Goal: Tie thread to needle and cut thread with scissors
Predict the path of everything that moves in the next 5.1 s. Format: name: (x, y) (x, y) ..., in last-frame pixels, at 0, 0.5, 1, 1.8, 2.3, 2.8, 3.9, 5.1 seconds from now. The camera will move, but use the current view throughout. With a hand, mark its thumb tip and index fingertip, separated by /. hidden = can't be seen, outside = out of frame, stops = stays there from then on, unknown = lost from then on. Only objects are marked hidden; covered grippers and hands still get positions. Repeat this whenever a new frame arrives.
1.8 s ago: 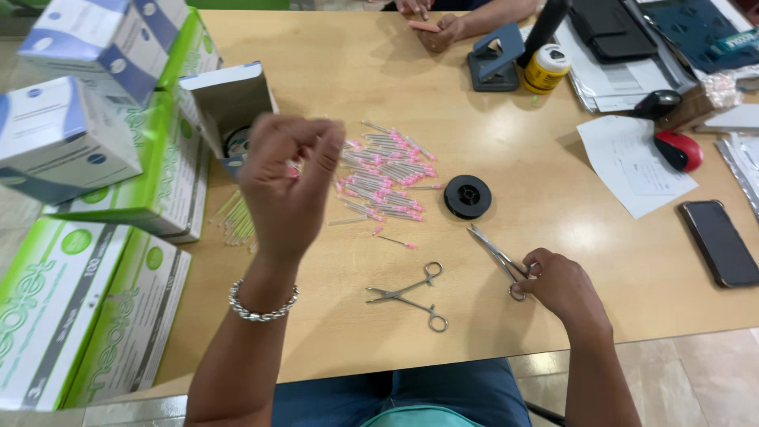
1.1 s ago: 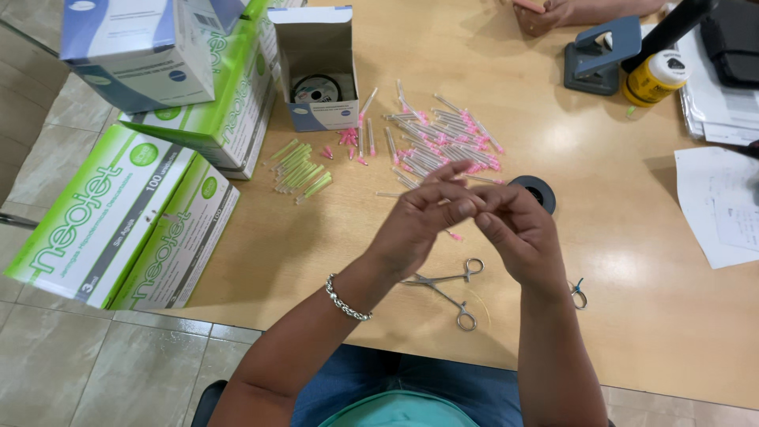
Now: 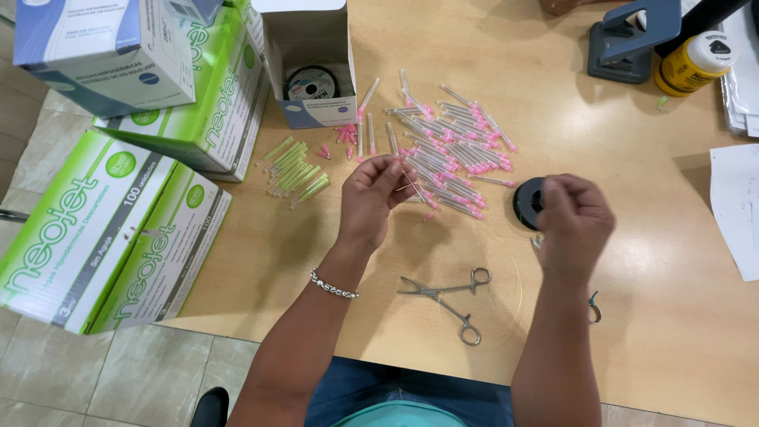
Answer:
needle with pink hub: (407, 186) (417, 195) (418, 195) (415, 188) (422, 188) (425, 189) (454, 231) (445, 230)
length of thin yellow-green thread: (516, 270) (444, 284) (443, 281) (439, 247) (440, 244) (430, 233) (444, 263) (435, 260)
left hand: (402, 168)/(402, 164) (406, 171)/(406, 171) (406, 171)/(404, 172) (404, 169)/(398, 168) (418, 175)/(405, 169) (421, 175)/(404, 162) (460, 231)/(460, 207) (452, 218)/(451, 203)
right hand: (547, 183)/(549, 182) (453, 206)/(460, 201) (460, 208)/(458, 208) (446, 203)/(450, 193) (436, 211)/(463, 200) (438, 209)/(450, 205) (481, 193)/(481, 191) (471, 194)/(471, 188)

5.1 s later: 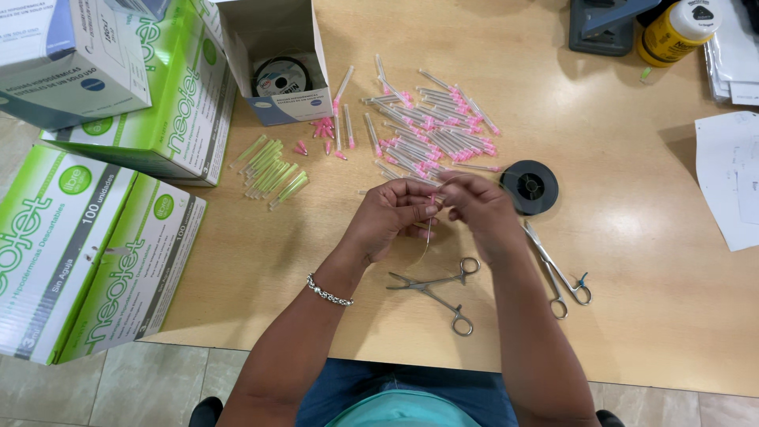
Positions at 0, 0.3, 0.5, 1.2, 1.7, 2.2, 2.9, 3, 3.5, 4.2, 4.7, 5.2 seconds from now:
length of thin yellow-green thread: (421, 254) (472, 178) (457, 225) (472, 221) (478, 233) (466, 240) (466, 239) (467, 237) (468, 240) (466, 238) (468, 238) (467, 232)
right hand: (454, 184)/(453, 177) (511, 161)/(510, 159) (451, 184)/(452, 178) (469, 176)/(470, 173) (445, 187)/(447, 185) (454, 182)/(455, 184) (455, 185)/(459, 183) (453, 186)/(458, 183) (447, 191)/(458, 184) (447, 194)/(455, 185) (450, 194)/(458, 183) (465, 191)/(463, 183)

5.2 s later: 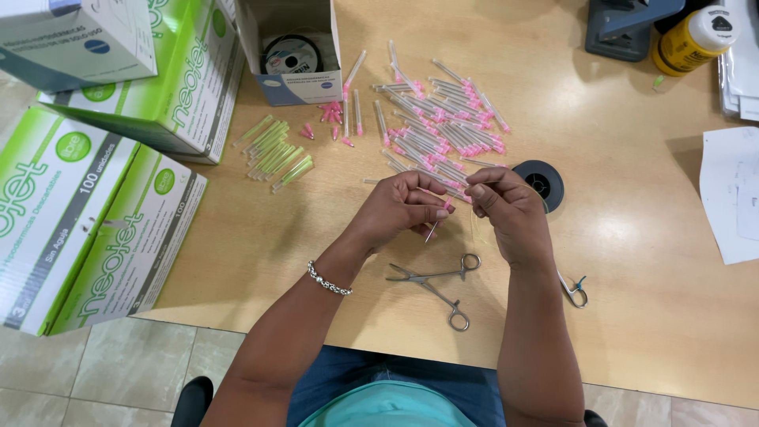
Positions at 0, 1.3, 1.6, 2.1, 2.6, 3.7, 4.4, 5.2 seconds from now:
needle with pink hub: (436, 223) (437, 224) (436, 224) (436, 225) (436, 221) (437, 221) (408, 178) (324, 182)
length of thin yellow-green thread: (472, 228) (474, 236) (474, 236) (472, 232) (471, 228) (470, 231) (497, 183) (343, 214)
left hand: (445, 215)/(442, 193) (446, 217)/(444, 195) (446, 214)/(446, 195) (447, 216)/(446, 196) (446, 214)/(445, 193) (445, 213)/(449, 193) (401, 157)/(401, 143) (302, 145)/(291, 128)
right hand: (473, 186)/(471, 178) (456, 194)/(456, 198) (461, 194)/(459, 189) (461, 191)/(465, 179) (466, 186)/(469, 177) (463, 183)/(466, 176) (431, 227)/(422, 208) (455, 256)/(469, 222)

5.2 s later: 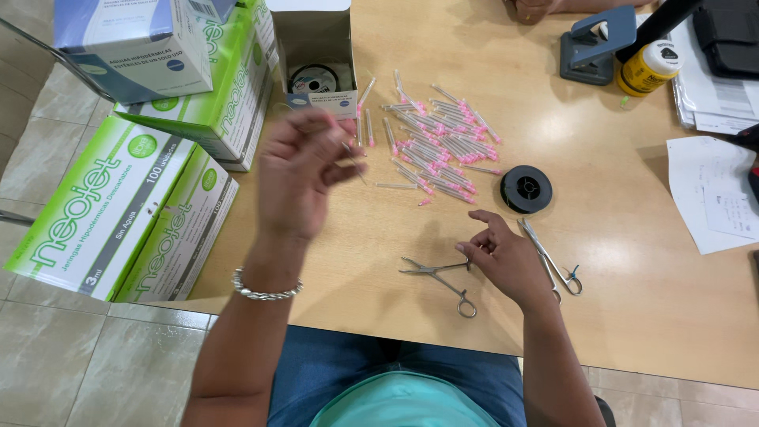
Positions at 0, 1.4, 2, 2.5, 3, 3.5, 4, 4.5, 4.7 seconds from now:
curved steel forceps: (444, 280) (444, 280) (444, 280) (444, 280) (444, 280) (439, 279) (441, 283) (439, 254) (417, 216)
needle with pink hub: (356, 164) (426, 201) (426, 205) (426, 206) (424, 187) (412, 165) (415, 161) (420, 160) (413, 154)
length of thin yellow-green thread: (370, 190) (381, 159) (344, 147) (346, 153) (343, 148) (346, 156) (344, 156) (342, 156) hidden
left hand: (339, 133)/(331, 120) (429, 187)/(423, 176) (427, 190)/(426, 178) (426, 188)/(424, 179) (410, 171)/(405, 166) (397, 159)/(391, 158) (394, 159)/(389, 158) (395, 160)/(389, 158) (390, 156)/(383, 156)
right hand: (460, 245)/(470, 217) (426, 165)/(427, 162) (425, 171)/(423, 165) (421, 172)/(422, 166) (457, 260)/(457, 225) (467, 303)/(461, 275) (471, 304)/(467, 282) (435, 291)/(454, 263) (397, 252)/(404, 232)

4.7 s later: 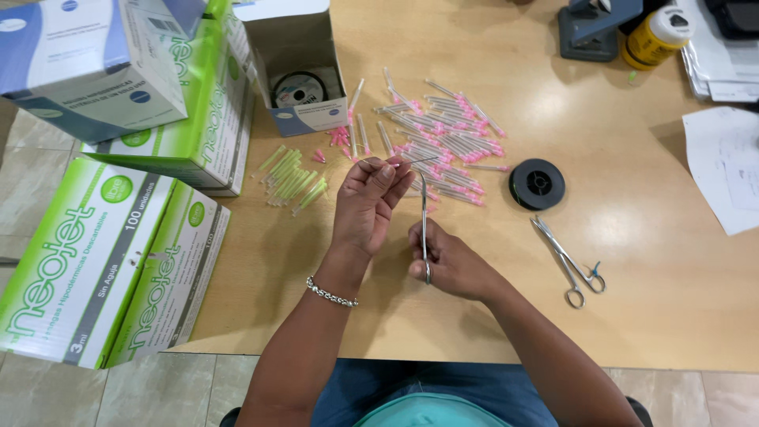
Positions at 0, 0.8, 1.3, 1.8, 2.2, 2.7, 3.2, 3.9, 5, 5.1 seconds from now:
curved steel forceps: (425, 225) (425, 199) (423, 201) (423, 203) (423, 204) (421, 205) (420, 208) stops
needle with pink hub: (415, 161) (424, 161) (426, 163) (425, 165) (426, 166) (425, 165) (423, 165) (424, 169) (424, 173) (419, 177)
left hand: (390, 166)/(383, 166) (387, 162)/(398, 153) (400, 169)/(402, 159) (401, 171)/(402, 165) (403, 171)/(404, 170) (405, 172)/(406, 171) (404, 169)/(406, 172) (402, 171)/(409, 173) stops
right hand: (407, 267)/(412, 243) (411, 238)/(411, 233) (408, 241)/(411, 235) (408, 241)/(413, 236) (411, 243)/(414, 237) (409, 244)/(411, 239) (410, 244)/(414, 241) (403, 244)/(419, 244) (404, 245)/(418, 251) (409, 252)/(418, 257)

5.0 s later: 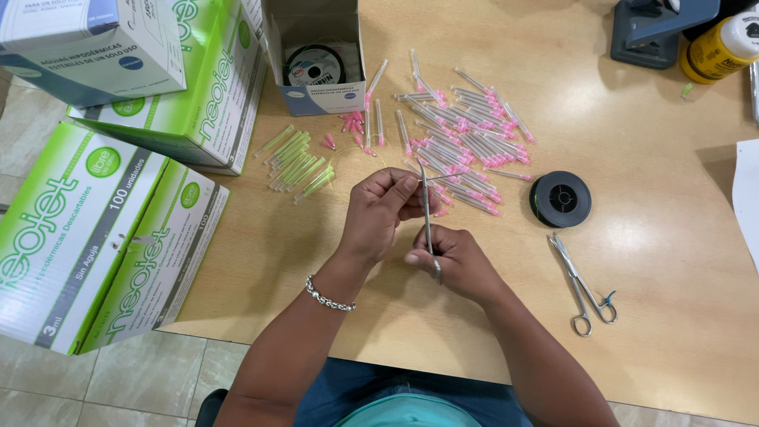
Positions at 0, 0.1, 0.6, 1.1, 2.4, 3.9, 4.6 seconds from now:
curved steel forceps: (428, 219) (430, 220) (450, 259) (446, 272) stops
needle with pink hub: (438, 178) (431, 182) (415, 156) (417, 203) hidden (447, 197) (451, 235)
length of thin yellow-green thread: (379, 161) (380, 161) (373, 155) (388, 162) (434, 151) (424, 264) (467, 261)
left hand: (414, 178)/(420, 183) (416, 177)/(422, 182) (398, 162)/(411, 160) (410, 176)/(424, 182) (109, 19)/(117, 17) (438, 209)/(440, 204) (454, 233)/(455, 224)
right hand: (406, 252)/(420, 258) (410, 260)/(419, 265) (437, 308)/(457, 259) (462, 261)/(463, 241) (702, 231)/(702, 219) (456, 200)/(460, 191) (470, 205)/(468, 194)

